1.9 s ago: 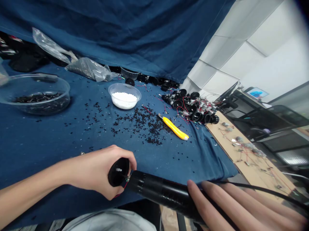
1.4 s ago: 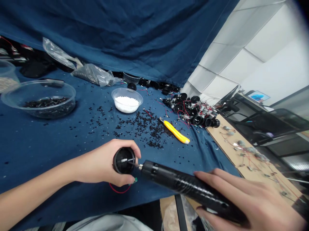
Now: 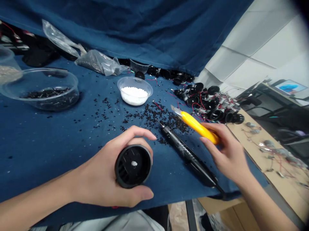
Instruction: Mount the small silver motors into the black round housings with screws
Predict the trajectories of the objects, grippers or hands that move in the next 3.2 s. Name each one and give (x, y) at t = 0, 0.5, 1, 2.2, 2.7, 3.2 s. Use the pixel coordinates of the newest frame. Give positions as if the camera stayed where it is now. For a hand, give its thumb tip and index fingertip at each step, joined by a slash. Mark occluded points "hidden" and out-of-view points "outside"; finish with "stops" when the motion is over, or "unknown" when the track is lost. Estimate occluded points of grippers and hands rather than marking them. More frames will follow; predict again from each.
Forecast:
black round housing: (133, 166) (131, 170) stops
yellow utility knife: (196, 125) (167, 184) stops
left hand: (156, 197)/(153, 145) (157, 214)/(155, 142) (154, 197)/(154, 145) (152, 199)/(154, 151) (151, 195)/(154, 150) (150, 190)/(153, 152)
right hand: (201, 139)/(200, 128) (188, 199)/(182, 176) (188, 201)/(183, 178) (189, 205)/(184, 180) (189, 204)/(184, 179) (187, 202)/(182, 179)

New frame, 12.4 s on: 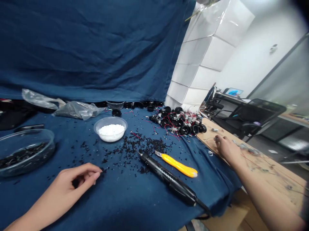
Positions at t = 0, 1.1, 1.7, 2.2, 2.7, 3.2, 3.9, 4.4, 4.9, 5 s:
small silver motor with wires: hidden (127, 149) (133, 146) (131, 146) (120, 160) (120, 166) (121, 167) (123, 165) (117, 168) (116, 171)
right hand: (215, 139)/(216, 138) (127, 144)/(127, 149) (132, 139)/(133, 145) (130, 140)/(130, 146) (111, 163)/(115, 163) (113, 172)/(118, 171) (114, 174)/(120, 171) (115, 169)/(123, 166) (115, 163)/(118, 166) (113, 164)/(117, 169)

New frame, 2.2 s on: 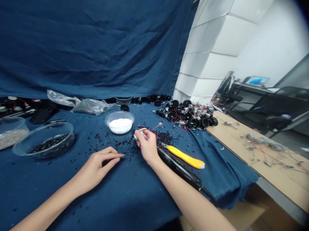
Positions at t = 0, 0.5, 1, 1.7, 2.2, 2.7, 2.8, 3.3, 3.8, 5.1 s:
small silver motor with wires: (137, 135) (127, 148) (128, 153) (129, 154) (130, 152) (125, 154) (124, 156) (121, 160) (120, 161) (123, 158)
left hand: (122, 157)/(127, 157) (116, 161)/(114, 165) (119, 164)/(120, 170) (118, 160)/(119, 163) (117, 159)/(119, 163) (115, 167)/(118, 171) (113, 169)/(116, 172) (116, 167)/(116, 171) stops
right hand: (135, 130)/(136, 135) (120, 149)/(123, 150) (122, 158)/(126, 157) (123, 160)/(128, 158) (124, 155)/(131, 154) (123, 149)/(126, 153) (122, 151)/(125, 155) (117, 160)/(124, 158) (115, 166)/(121, 159) (116, 167)/(122, 164)

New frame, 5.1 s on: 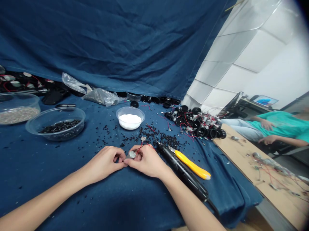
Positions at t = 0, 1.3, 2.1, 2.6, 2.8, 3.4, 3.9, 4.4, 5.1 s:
left hand: (126, 162)/(123, 167) (127, 161)/(128, 154) (125, 162)/(127, 157) (125, 162)/(127, 158) (126, 162)/(127, 159) (125, 161)/(130, 153) (126, 162)/(127, 160) (125, 162)/(127, 159) (127, 170)/(133, 157)

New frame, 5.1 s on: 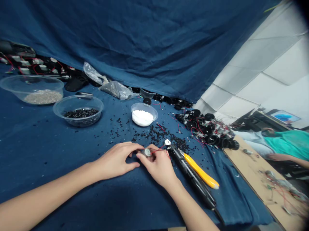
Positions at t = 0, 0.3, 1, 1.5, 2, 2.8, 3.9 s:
small silver motor with wires: (148, 152) (142, 163) hidden hidden hidden hidden (167, 166)
left hand: (139, 163)/(145, 152) (138, 171)/(141, 162) (132, 161)/(137, 156) (132, 162)/(138, 155) (135, 160)/(138, 156) (135, 160)/(135, 157) (132, 149)/(131, 147)
right hand: (138, 155)/(144, 160) (133, 164)/(142, 163) (137, 161)/(139, 160) (141, 164)/(140, 164) (146, 166)/(142, 166) (139, 163)/(141, 163) (170, 157)/(165, 175)

